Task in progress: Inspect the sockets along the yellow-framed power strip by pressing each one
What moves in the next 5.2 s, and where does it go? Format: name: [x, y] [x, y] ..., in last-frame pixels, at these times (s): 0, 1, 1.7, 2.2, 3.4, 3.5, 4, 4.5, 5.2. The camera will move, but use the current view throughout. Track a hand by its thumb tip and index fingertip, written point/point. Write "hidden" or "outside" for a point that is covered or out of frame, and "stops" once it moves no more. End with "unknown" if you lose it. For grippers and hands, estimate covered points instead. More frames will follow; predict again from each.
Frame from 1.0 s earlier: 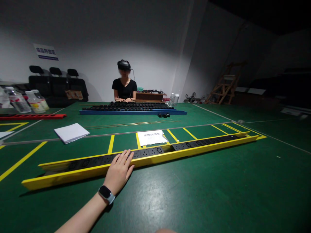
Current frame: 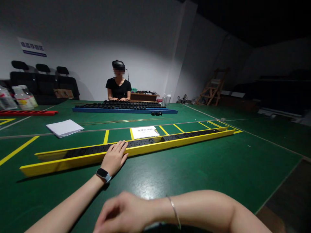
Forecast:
black socket module with white ring: [151, 141] [151, 141] [153, 141] [157, 140] [160, 139] [160, 139] hidden hidden hidden
right hand: [108, 209]/[110, 209] [155, 146]/[154, 138] [157, 144]/[155, 139] [160, 142]/[158, 139] [163, 140]/[160, 139] [163, 140]/[160, 139] [159, 143]/[157, 137] stops

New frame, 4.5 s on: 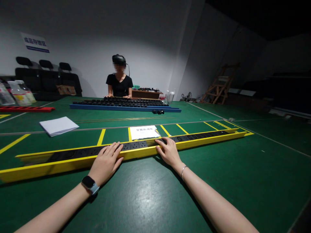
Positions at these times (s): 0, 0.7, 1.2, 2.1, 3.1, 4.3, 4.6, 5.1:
right hand: [157, 147]/[156, 140] [158, 147]/[157, 140] [157, 147]/[157, 140] [147, 160]/[144, 146] [149, 154]/[147, 145] [145, 160]/[143, 145] [145, 158]/[142, 146] [145, 152]/[143, 148]

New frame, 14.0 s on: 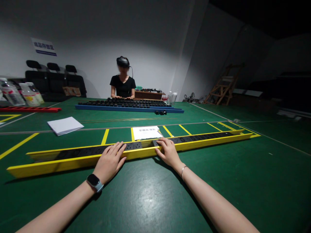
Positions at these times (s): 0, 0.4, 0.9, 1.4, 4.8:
left hand: [125, 157]/[127, 145] [125, 158]/[127, 145] [126, 157]/[127, 145] [125, 157]/[127, 145] [119, 140]/[123, 136]

